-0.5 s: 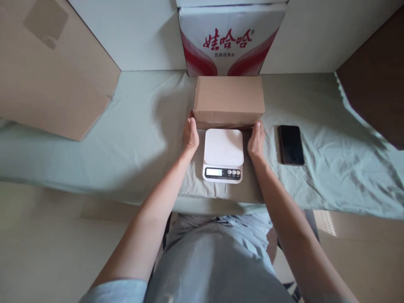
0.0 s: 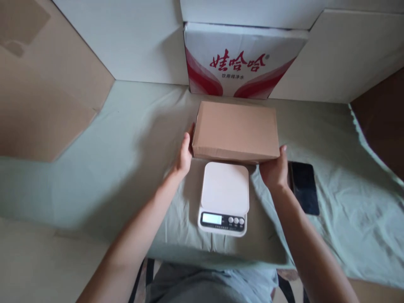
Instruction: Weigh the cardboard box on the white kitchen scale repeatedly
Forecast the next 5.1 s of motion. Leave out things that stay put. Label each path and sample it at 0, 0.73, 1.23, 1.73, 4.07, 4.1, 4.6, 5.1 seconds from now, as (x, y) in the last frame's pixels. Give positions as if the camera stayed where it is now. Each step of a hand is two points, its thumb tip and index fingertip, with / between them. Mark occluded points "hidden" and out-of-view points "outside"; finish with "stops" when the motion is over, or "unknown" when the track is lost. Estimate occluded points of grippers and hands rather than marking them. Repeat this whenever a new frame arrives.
small brown cardboard box: (235, 132) (241, 173) (237, 173) (237, 174) (247, 164) (246, 165) (242, 170) (240, 168)
left hand: (184, 133)/(196, 126) (165, 183)/(188, 165) (167, 177)/(183, 164) (163, 190)/(172, 176) (179, 190)/(185, 169) (179, 191)/(185, 170) (169, 187)/(181, 173) (171, 192)/(180, 178)
right hand: (287, 146)/(263, 138) (314, 200)/(282, 178) (309, 200)/(281, 177) (307, 208)/(289, 186) (323, 210)/(300, 183) (321, 211)/(299, 185) (316, 208)/(287, 186) (308, 211)/(289, 189)

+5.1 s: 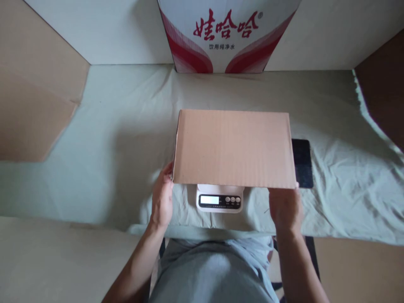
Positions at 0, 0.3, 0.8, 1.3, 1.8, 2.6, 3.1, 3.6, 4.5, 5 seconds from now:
small brown cardboard box: (234, 148) (234, 144) (238, 92) (230, 107) (230, 107) (239, 137) (232, 153) (234, 153) (229, 109) (229, 111)
left hand: (166, 178)/(174, 164) (171, 189)/(178, 172) (184, 132)/(181, 117) (178, 135)/(176, 121) (181, 141)/(184, 126) (172, 187)/(173, 157) (167, 182)/(173, 167) (164, 188)/(171, 170) (182, 136)/(185, 126) (178, 138)/(183, 128)
right hand: (302, 184)/(284, 165) (315, 198)/(291, 174) (300, 141)/(279, 125) (285, 142)/(273, 127) (273, 146)/(260, 131) (314, 199)/(289, 165) (290, 195)/(276, 174) (294, 197)/(278, 174) (282, 141)/(262, 127) (274, 143)/(256, 133)

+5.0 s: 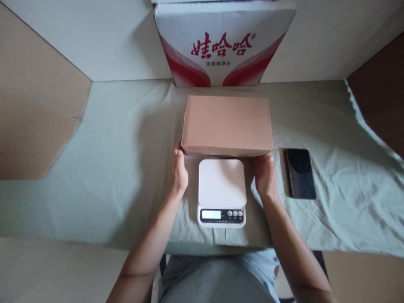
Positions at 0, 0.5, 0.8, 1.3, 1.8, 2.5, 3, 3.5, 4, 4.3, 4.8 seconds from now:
small brown cardboard box: (227, 125) (242, 119) (232, 157) (231, 163) (232, 162) (229, 123) (226, 124) (239, 148) (230, 162) stops
left hand: (178, 152)/(182, 141) (171, 171)/(184, 159) (171, 198)/(176, 181) (163, 194)/(168, 177) (170, 212)/(176, 187) (184, 153)/(187, 142) (178, 147)/(186, 137) (172, 196)/(181, 184) (172, 203)/(179, 188) (163, 188)/(167, 171) (166, 191)/(170, 177)
right hand: (273, 156)/(255, 145) (306, 177)/(283, 150) (288, 207)/(274, 182) (287, 199)/(273, 181) (299, 214)/(281, 193) (270, 163)/(263, 146) (270, 155)/(259, 141) (303, 207)/(285, 176) (289, 213)/(272, 185) (285, 197)/(273, 178) (288, 202)/(275, 182)

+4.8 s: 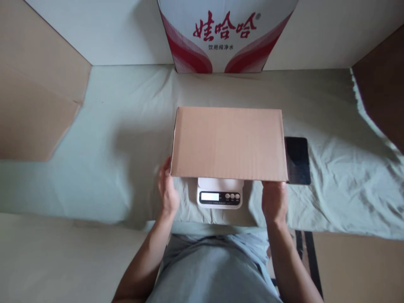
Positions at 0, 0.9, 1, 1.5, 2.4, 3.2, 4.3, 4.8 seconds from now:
small brown cardboard box: (229, 143) (230, 105) (229, 107) (228, 110) (240, 136) (233, 152) (238, 92) (228, 110)
left hand: (168, 172)/(172, 160) (185, 135)/(189, 128) (186, 135)/(189, 128) (178, 140)/(182, 132) (177, 178)/(182, 168) (171, 175)/(174, 163) (186, 140)/(187, 120) (182, 138)/(183, 127)
right hand: (283, 183)/(272, 166) (275, 145)/(263, 128) (274, 145)/(261, 129) (272, 144)/(257, 135) (302, 191)/(281, 163) (285, 185)/(271, 169) (294, 145)/(274, 125) (272, 142)/(261, 128)

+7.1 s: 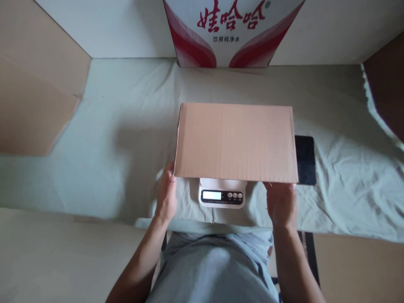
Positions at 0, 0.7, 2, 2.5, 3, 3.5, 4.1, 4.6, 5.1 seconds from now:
small brown cardboard box: (236, 142) (245, 92) (239, 95) (241, 141) (237, 148) (238, 150) (258, 91) (234, 107) (233, 108)
right hand: (293, 182)/(276, 164) (284, 145)/(285, 123) (279, 141)/(272, 129) (288, 193)/(278, 178) (293, 196)/(279, 174) (291, 192)/(283, 172) (303, 161)/(301, 137) (272, 145)/(270, 131) (280, 140)/(270, 130)

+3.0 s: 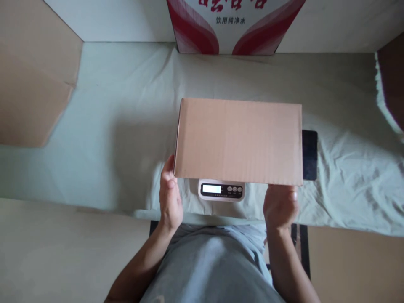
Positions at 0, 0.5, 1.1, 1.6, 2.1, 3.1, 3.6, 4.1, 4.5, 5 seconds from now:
small brown cardboard box: (239, 141) (241, 143) (267, 77) (238, 96) (237, 98) (242, 133) (237, 137) (236, 137) (255, 98) (240, 89)
left hand: (170, 180)/(175, 159) (176, 174)/(172, 155) (191, 144)/(189, 110) (192, 128)/(194, 115) (177, 125)/(182, 116) (188, 174)/(174, 147) (167, 172)/(171, 153) (167, 172)/(173, 154) (178, 158)/(182, 139) (191, 125)/(193, 115)
right hand: (295, 191)/(282, 169) (292, 186)/(286, 166) (310, 155)/(309, 129) (276, 139)/(274, 123) (285, 133)/(275, 123) (296, 188)/(289, 161) (299, 182)/(284, 160) unknown

